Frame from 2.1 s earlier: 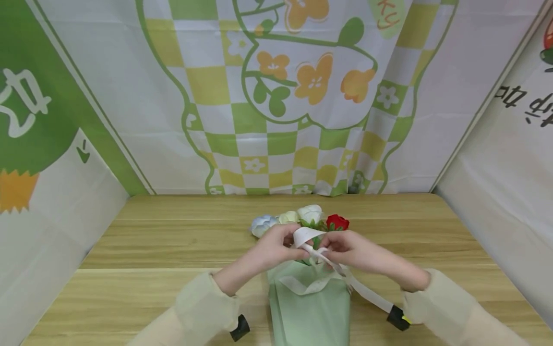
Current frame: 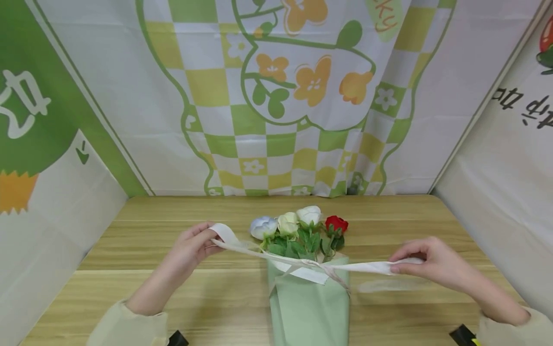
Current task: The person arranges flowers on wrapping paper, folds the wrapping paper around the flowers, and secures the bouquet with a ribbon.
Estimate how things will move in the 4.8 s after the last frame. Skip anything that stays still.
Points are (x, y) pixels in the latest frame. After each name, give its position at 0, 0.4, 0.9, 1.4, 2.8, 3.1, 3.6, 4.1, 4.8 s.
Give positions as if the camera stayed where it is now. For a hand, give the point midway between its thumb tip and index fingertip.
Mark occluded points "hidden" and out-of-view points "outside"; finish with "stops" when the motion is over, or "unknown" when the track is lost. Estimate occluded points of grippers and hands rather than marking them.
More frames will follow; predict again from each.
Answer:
white ribbon: (309, 264) (312, 272) (308, 287) (308, 290) (305, 288) (308, 288) stops
left hand: (218, 230) (192, 233) (166, 256) (157, 262) (125, 260) (145, 250) (232, 278) (264, 292) (265, 296)
right hand: (381, 265) (389, 270) (394, 281) (402, 288) (419, 293) (408, 289) (365, 284) (335, 284) (332, 293)

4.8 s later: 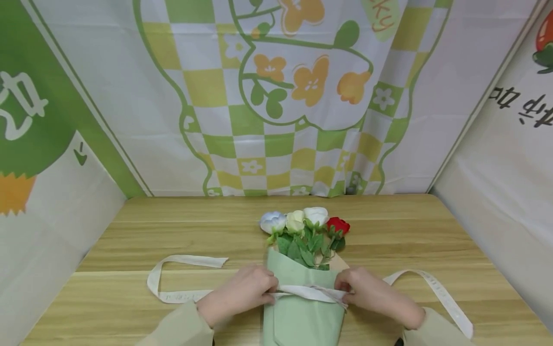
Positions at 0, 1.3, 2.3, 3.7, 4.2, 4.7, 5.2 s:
left hand: (264, 296) (248, 279) (227, 275) (202, 287) (197, 289) (199, 285) (208, 282)
right hand: (331, 292) (347, 295) (364, 301) (380, 296) stops

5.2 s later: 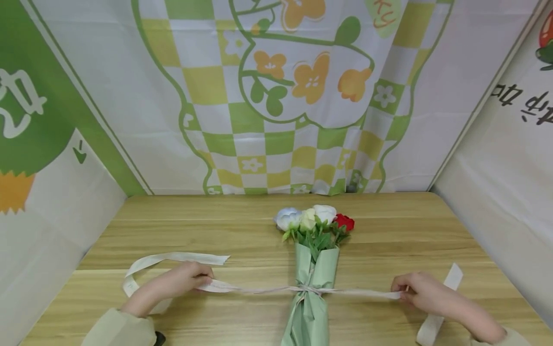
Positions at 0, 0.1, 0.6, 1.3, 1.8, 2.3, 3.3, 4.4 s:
left hand: (208, 280) (211, 281) (231, 286) (258, 294) (262, 299) (260, 290) (256, 307) (292, 274)
right hand: (384, 294) (385, 294) (377, 296) (339, 294) (329, 295) (332, 302) (343, 302) (342, 298)

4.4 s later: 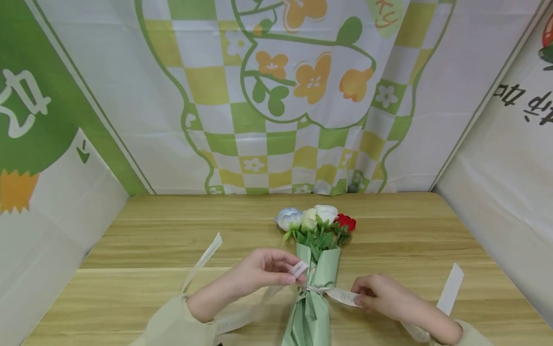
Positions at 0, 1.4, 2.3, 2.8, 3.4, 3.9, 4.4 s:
white ribbon: (309, 287) (310, 286) (310, 286) (312, 283) (317, 279) stops
left hand: (293, 273) (305, 254) (304, 260) (307, 261) (309, 265) (313, 270) (314, 274)
right hand: (343, 298) (342, 296) (352, 291) (356, 267) (340, 233) (318, 208) (277, 189)

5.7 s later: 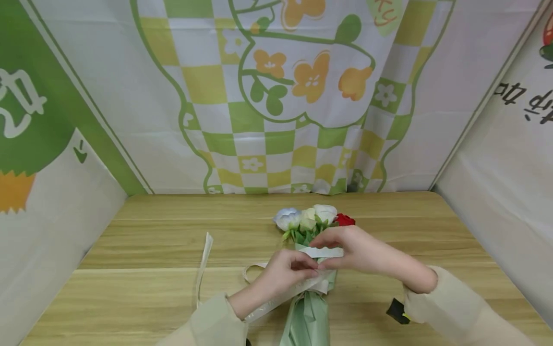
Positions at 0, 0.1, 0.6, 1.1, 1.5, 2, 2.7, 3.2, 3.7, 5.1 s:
white ribbon: (316, 278) (316, 278) (314, 278) (311, 283) (311, 282) (310, 281) (308, 281) (305, 284) (308, 280) (313, 276)
left hand: (311, 268) (310, 268) (309, 268) (286, 273) (275, 277) (266, 272) (252, 304) (244, 319) (286, 311) (301, 296)
right hand: (306, 255) (308, 259) (313, 265) (319, 267) (319, 264) (321, 260) (320, 256) stops

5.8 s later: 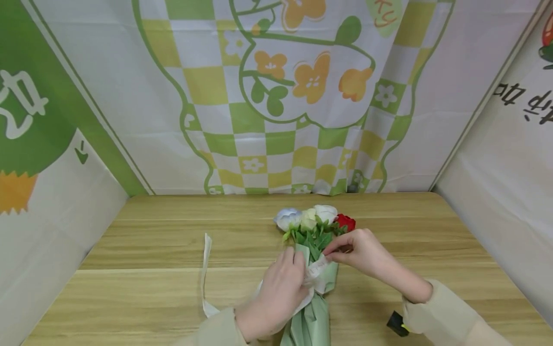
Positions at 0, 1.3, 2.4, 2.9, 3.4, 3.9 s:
left hand: (296, 275) (298, 285) (301, 284) (303, 263) (303, 258) (302, 252)

